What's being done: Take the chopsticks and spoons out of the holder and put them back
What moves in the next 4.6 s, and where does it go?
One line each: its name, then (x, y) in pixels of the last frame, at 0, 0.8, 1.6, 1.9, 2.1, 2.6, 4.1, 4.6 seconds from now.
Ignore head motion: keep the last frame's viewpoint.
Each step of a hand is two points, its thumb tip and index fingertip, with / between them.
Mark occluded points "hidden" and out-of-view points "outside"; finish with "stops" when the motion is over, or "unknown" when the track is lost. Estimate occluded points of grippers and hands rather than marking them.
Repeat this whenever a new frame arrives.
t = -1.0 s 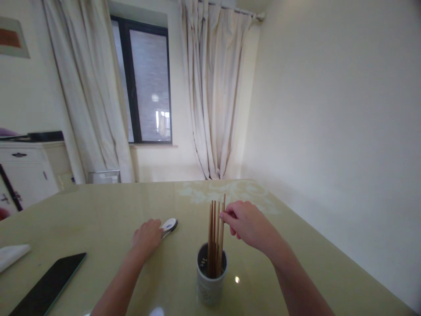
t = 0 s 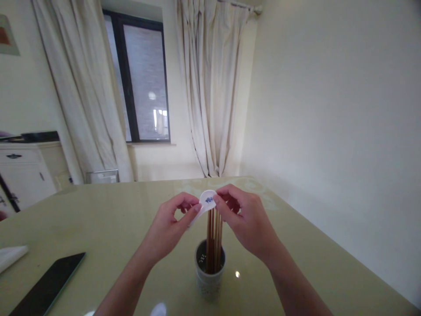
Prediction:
white ceramic spoon: (206, 203) (209, 248) (205, 260) stops
small metal spoon: hidden hidden hidden (177, 233) (176, 231) hidden (191, 237) (197, 233)
large metal spoon: hidden (174, 230) (176, 231) (174, 234) (170, 235) (201, 212) (209, 202) (220, 212)
left hand: (199, 205)/(199, 208) (162, 235)/(165, 236) (164, 238)/(167, 236) (167, 240)/(167, 238) (167, 230)/(166, 231) (203, 208)/(200, 212) (206, 214)/(203, 210) (202, 223)/(199, 219)
right hand: (213, 196)/(212, 200) (216, 236)/(215, 242) (217, 243)/(213, 248) (209, 246)/(205, 248) (207, 240)/(206, 244) (211, 197)/(208, 204) (215, 192)/(215, 197) (226, 196)/(217, 199)

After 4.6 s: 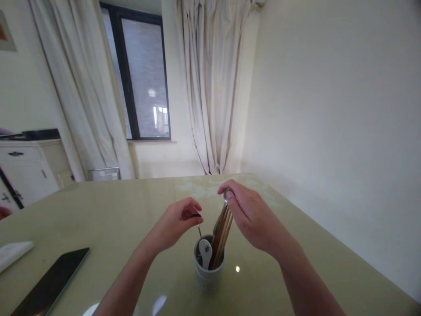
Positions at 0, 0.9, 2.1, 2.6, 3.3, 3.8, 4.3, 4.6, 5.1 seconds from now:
gray utensil holder: (209, 268) (209, 268) (248, 228) (256, 226) (259, 227) (259, 227) (250, 224) (219, 237) (196, 273)
small metal spoon: (199, 229) (252, 200) stops
large metal spoon: (223, 209) (215, 248) stops
left hand: (205, 220)/(201, 215) (193, 206)/(202, 210) (199, 239)/(202, 243) (201, 242)/(202, 250) (207, 272)/(210, 261) (204, 255)/(207, 251) (197, 242)/(196, 255) (195, 238)/(198, 234) (182, 238)/(195, 234)
right hand: (229, 193)/(220, 196) (234, 217)/(234, 223) (244, 224)/(252, 216) (250, 224)/(267, 213) (174, 290)/(174, 261) (222, 239)/(219, 220) (263, 209)/(251, 210) (225, 219)/(218, 221) (201, 248)/(195, 236)

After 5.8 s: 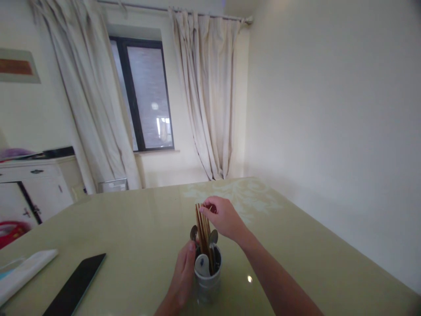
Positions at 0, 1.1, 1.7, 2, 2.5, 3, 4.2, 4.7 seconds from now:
bunch of wooden chopsticks: (205, 233) (235, 202) (216, 197) (209, 196) (210, 203) (213, 206) (193, 203) (177, 233)
left hand: (194, 239)/(207, 243) (181, 236)/(196, 230) (219, 215)/(217, 225) (213, 217)/(214, 227) (220, 227)/(223, 233) (220, 224)/(222, 231) (203, 215)/(204, 222) (192, 216)/(189, 218)
right hand: (202, 207)/(203, 213) (247, 171)/(240, 179) (234, 179)/(237, 167) (221, 191)/(216, 174) (232, 187)/(216, 186) (227, 183)/(217, 180) (192, 212)/(196, 177) (198, 201)/(202, 173)

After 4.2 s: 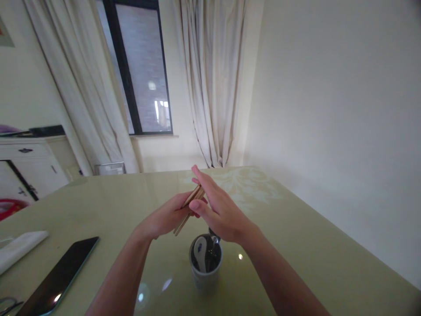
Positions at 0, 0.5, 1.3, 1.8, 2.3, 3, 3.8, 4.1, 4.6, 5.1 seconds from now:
white ceramic spoon: (201, 251) (201, 251) (201, 251) (201, 251) (201, 251) (201, 251) (201, 251) (201, 251) (206, 249) (202, 205)
small metal spoon: (209, 221) (209, 221) (211, 232) (213, 215) (212, 189) (179, 211) (179, 214) (179, 216) hidden hidden
large metal spoon: (214, 240) (214, 240) (214, 240) (214, 240) (214, 240) (217, 242) (198, 204) (184, 195) (178, 218) (163, 240)
bunch of wooden chopsticks: (189, 207) (170, 229) (175, 242) stops
left hand: (202, 204)/(203, 212) (190, 204)/(187, 205) (187, 222)/(182, 213) (190, 220)/(190, 214) (214, 188)/(218, 193) (177, 213)/(177, 215) (197, 191)/(200, 199) (189, 195)/(190, 204) (176, 214)/(175, 217) (199, 187)/(205, 196)
right hand: (189, 202)/(195, 162) (197, 190)/(202, 159) (210, 217)/(209, 221) (211, 192)/(210, 200) (216, 176)/(209, 179) (214, 226)/(208, 220) (206, 187)/(204, 189) (200, 210)/(203, 198) (210, 233)/(206, 235) (217, 195)/(215, 196)

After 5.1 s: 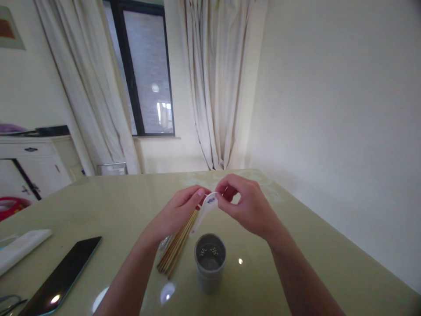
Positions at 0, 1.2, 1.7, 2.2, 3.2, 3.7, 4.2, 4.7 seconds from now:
gray utensil holder: (210, 264) (210, 264) (210, 264) (213, 266) (224, 262) (224, 261) (222, 259) (217, 260)
white ceramic spoon: (207, 207) (179, 214) (177, 216) (173, 219) (173, 219) (178, 217) (180, 223) (194, 236)
large metal spoon: (164, 243) (164, 243) (164, 243) (164, 243) (164, 243) (186, 221) (189, 222) (201, 232)
bunch of wooden chopsticks: (178, 245) (178, 245) (178, 245) (178, 245) (178, 245) (188, 227) (193, 231) (208, 244)
left hand: (203, 189)/(208, 198) (179, 212)/(177, 215) (185, 191)/(192, 192) (206, 243)/(209, 223) (198, 232)/(195, 215) (185, 235)/(180, 225) (184, 235)/(184, 224) (185, 232)/(179, 217)
right hand: (220, 197)/(218, 198) (230, 225)/(228, 228) (228, 222)/(227, 230) (226, 219)/(228, 230) (242, 209)/(225, 218) (246, 216)/(225, 224) (238, 223)/(221, 226) (236, 223)/(216, 226)

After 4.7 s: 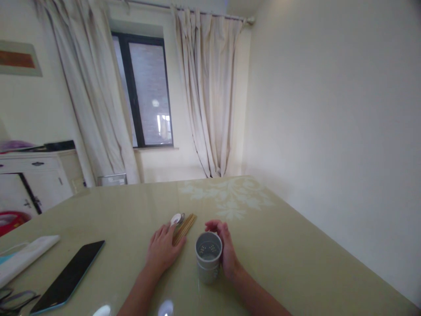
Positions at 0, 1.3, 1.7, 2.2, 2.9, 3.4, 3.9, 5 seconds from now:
wooden chopstick: hidden (201, 221) (207, 222) (222, 218) (197, 229) stops
wooden chopstick: hidden hidden hidden hidden (209, 223) (224, 203) (203, 221) (201, 234)
left hand: (181, 236)/(176, 222) (193, 235)/(194, 237) (198, 234)/(199, 234) (188, 243)/(189, 245) (198, 238)/(198, 241) (187, 240)/(187, 244) (187, 237)/(189, 244) (197, 234)/(195, 234)
right hand: (224, 222)/(208, 226) (209, 221)/(207, 230) (206, 221)/(203, 222) (231, 208)/(229, 206) (204, 222)/(202, 229) (227, 188)/(225, 193) (195, 202)/(203, 215) (232, 171)/(232, 178)

